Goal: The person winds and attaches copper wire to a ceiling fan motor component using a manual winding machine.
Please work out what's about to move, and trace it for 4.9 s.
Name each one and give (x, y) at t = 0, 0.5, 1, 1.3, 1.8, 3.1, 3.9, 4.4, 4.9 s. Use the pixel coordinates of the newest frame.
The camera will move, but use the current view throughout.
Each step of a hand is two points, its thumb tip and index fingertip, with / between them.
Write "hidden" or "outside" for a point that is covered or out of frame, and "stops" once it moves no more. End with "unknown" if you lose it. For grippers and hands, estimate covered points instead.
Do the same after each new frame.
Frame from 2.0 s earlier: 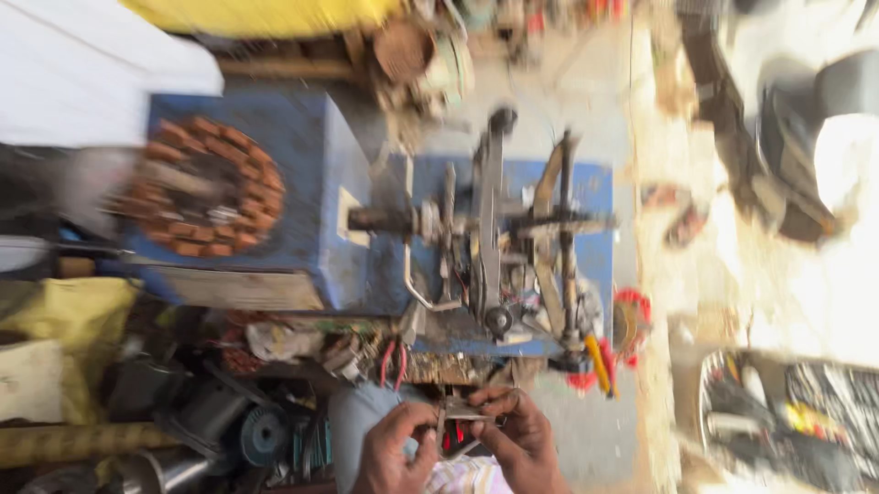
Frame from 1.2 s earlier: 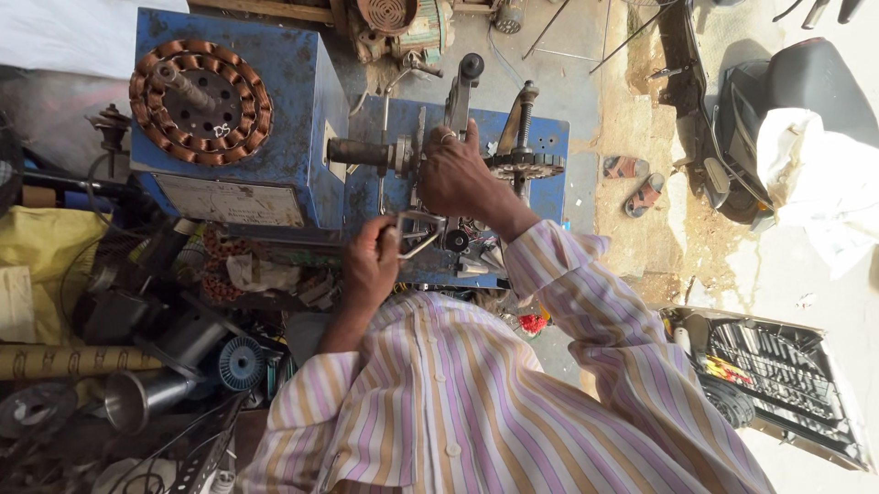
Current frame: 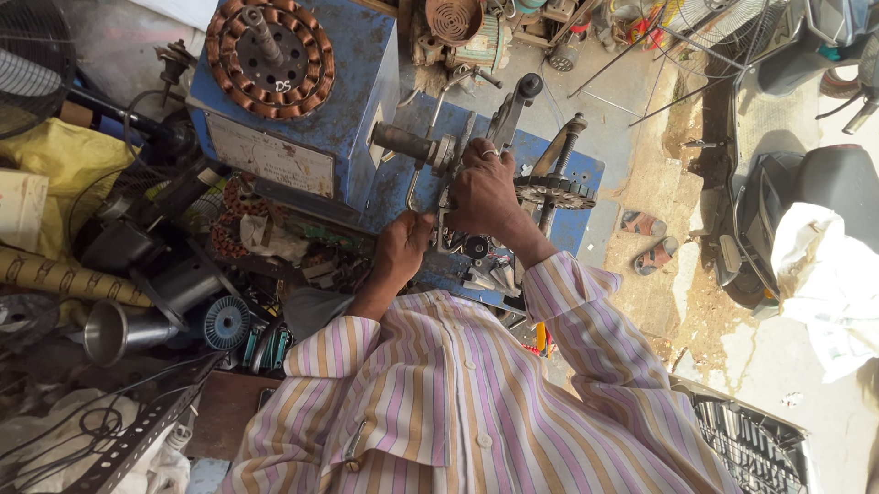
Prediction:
left hand: (432, 216)/(428, 226) (427, 223)/(428, 217) (425, 224)/(427, 218) (437, 236)/(432, 221) (428, 228)/(433, 221) (437, 224)/(441, 216) stops
right hand: (456, 222)/(462, 204) (456, 223)/(455, 204) (456, 224)/(456, 208) (454, 220)/(455, 205) (455, 219)/(451, 197) (464, 263)/(475, 242) (517, 95)/(523, 75) (467, 254)/(477, 230) (462, 242)/(470, 218)

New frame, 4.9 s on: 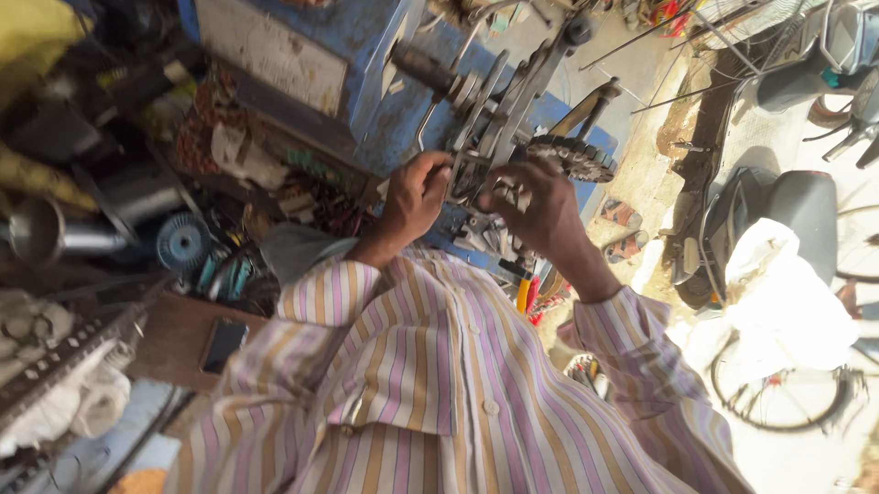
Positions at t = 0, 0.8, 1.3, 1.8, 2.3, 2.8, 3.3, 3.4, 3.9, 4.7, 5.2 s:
triangular metal guide bracket: (467, 178) (455, 181) (455, 183) (455, 186) (457, 179) (458, 168) (452, 164) (454, 159) (451, 171) (457, 165) (454, 162)
left hand: (445, 171)/(450, 164) (455, 196)/(468, 185) (454, 202)/(468, 185) (455, 206)/(465, 209) (469, 183)/(474, 200) (460, 180)/(459, 193) (443, 160)/(443, 149) (442, 159)/(445, 147) (439, 157)/(444, 146) (443, 146)/(438, 157) (448, 161)/(443, 152)
right hand: (480, 199)/(492, 174) (466, 164)/(470, 145) (464, 171)/(471, 153) (469, 168)/(475, 152) (470, 165)/(479, 146) (476, 156)/(483, 141) (472, 155)/(479, 138) (469, 156)/(479, 133) (469, 154)/(472, 127) (480, 150)/(483, 133) (471, 153)/(477, 139)

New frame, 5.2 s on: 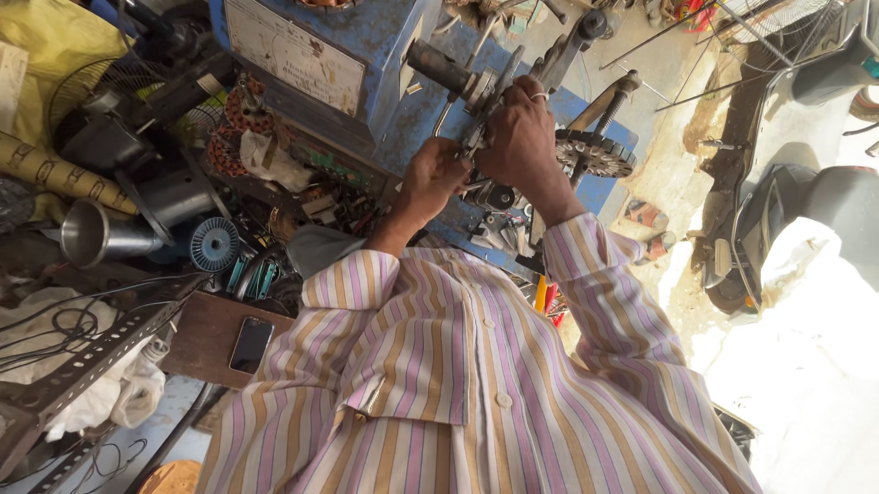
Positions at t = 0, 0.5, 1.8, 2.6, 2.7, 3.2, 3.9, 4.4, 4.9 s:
triangular metal guide bracket: hidden hidden hidden hidden hidden hidden (415, 202) (430, 171) (540, 4)
left hand: (466, 161)/(462, 153) (460, 154)/(461, 149) (456, 154)/(456, 155) (453, 154)/(462, 142) (458, 152)/(465, 143) (465, 136)/(462, 140) (421, 231)/(404, 196) (423, 171)/(423, 154) outside
right hand: (489, 153)/(496, 140) (486, 154)/(490, 138) (486, 147)/(491, 138) (498, 143)/(502, 114) (498, 143)/(501, 102) (499, 139)/(504, 109) (513, 135)/(513, 127) (515, 126)/(513, 135) (516, 127)/(511, 127)

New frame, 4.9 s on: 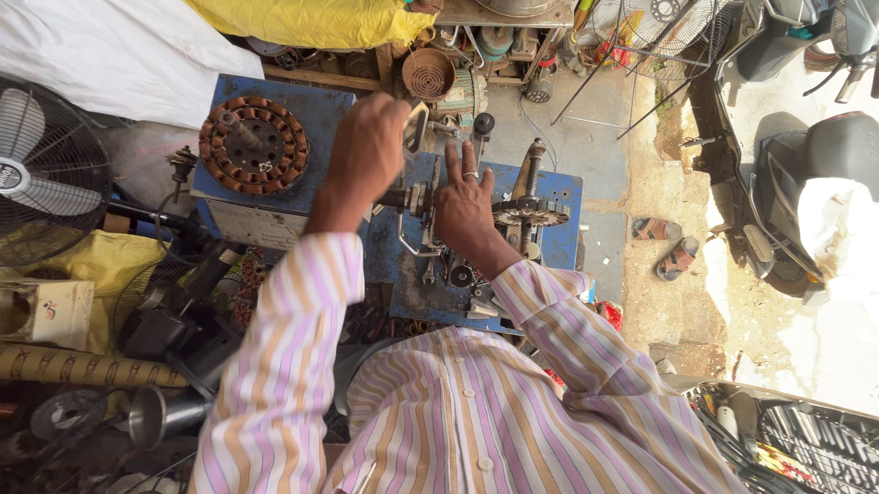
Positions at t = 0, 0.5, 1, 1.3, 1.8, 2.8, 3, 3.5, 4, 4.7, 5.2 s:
triangular metal guide bracket: (415, 126) (430, 120) (435, 153) (434, 155) (430, 159) (424, 166) (420, 162) (431, 129) (453, 143) (438, 156) (424, 165)
left hand: (406, 118)/(405, 120) (415, 111)/(415, 103) (415, 143)/(414, 144) (413, 152)/(415, 148) (411, 148)/(398, 159) (410, 170)/(404, 165) (405, 175)/(401, 168) (414, 116)/(415, 109) (436, 146)/(439, 142) (424, 164)/(417, 159) (425, 172)/(432, 160)
right hand: (446, 213)/(444, 213) (446, 212)/(447, 216) (442, 204)/(436, 202) (435, 196)/(434, 187) (434, 202)/(432, 196) (434, 205)/(432, 203) (436, 209)/(431, 208) (439, 208)/(441, 212) (445, 207)/(442, 211) (440, 195)/(440, 159) (435, 198)/(437, 155)

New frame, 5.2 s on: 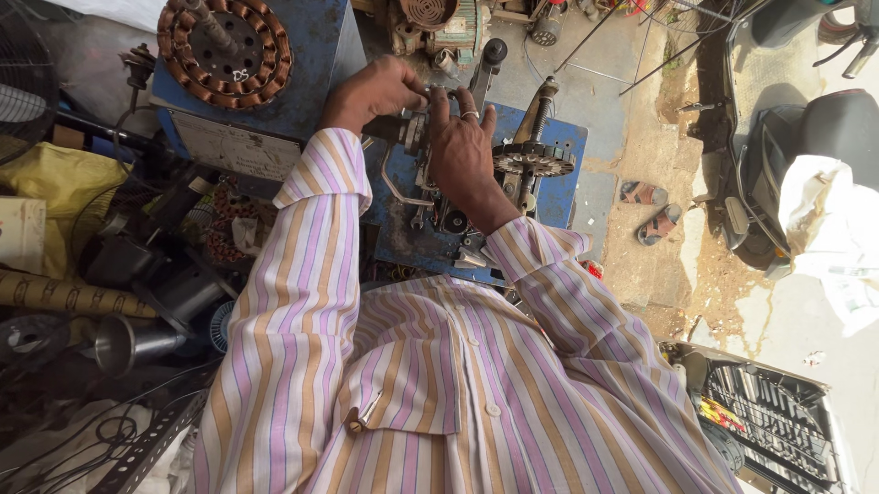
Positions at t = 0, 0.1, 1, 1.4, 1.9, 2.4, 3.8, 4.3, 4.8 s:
triangular metal guide bracket: (426, 96) (425, 96) (436, 80) hidden hidden hidden hidden hidden hidden
left hand: (426, 105)/(434, 91) (423, 108)/(417, 103) (427, 92)/(432, 83) (451, 163)/(461, 130) (441, 146)/(458, 140) (451, 150)/(464, 139) unknown
right hand: (437, 132)/(443, 83) (442, 138)/(441, 84) (446, 139)/(435, 80) (609, 137)/(609, 123) (582, 156)/(584, 157) (599, 160)/(555, 148) (593, 157)/(549, 148) (592, 159)/(547, 150) (577, 160)/(537, 151)

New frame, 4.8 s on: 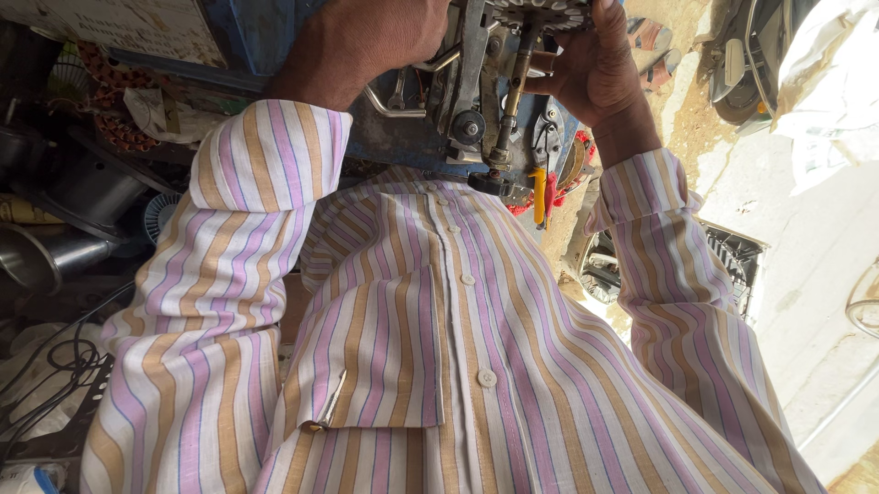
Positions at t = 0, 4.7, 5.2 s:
fan stator on steel shaft: (538, 11) outside outside
left hand: outside/(417, 11) outside unknown
right hand: (612, 11)/outside outside outside

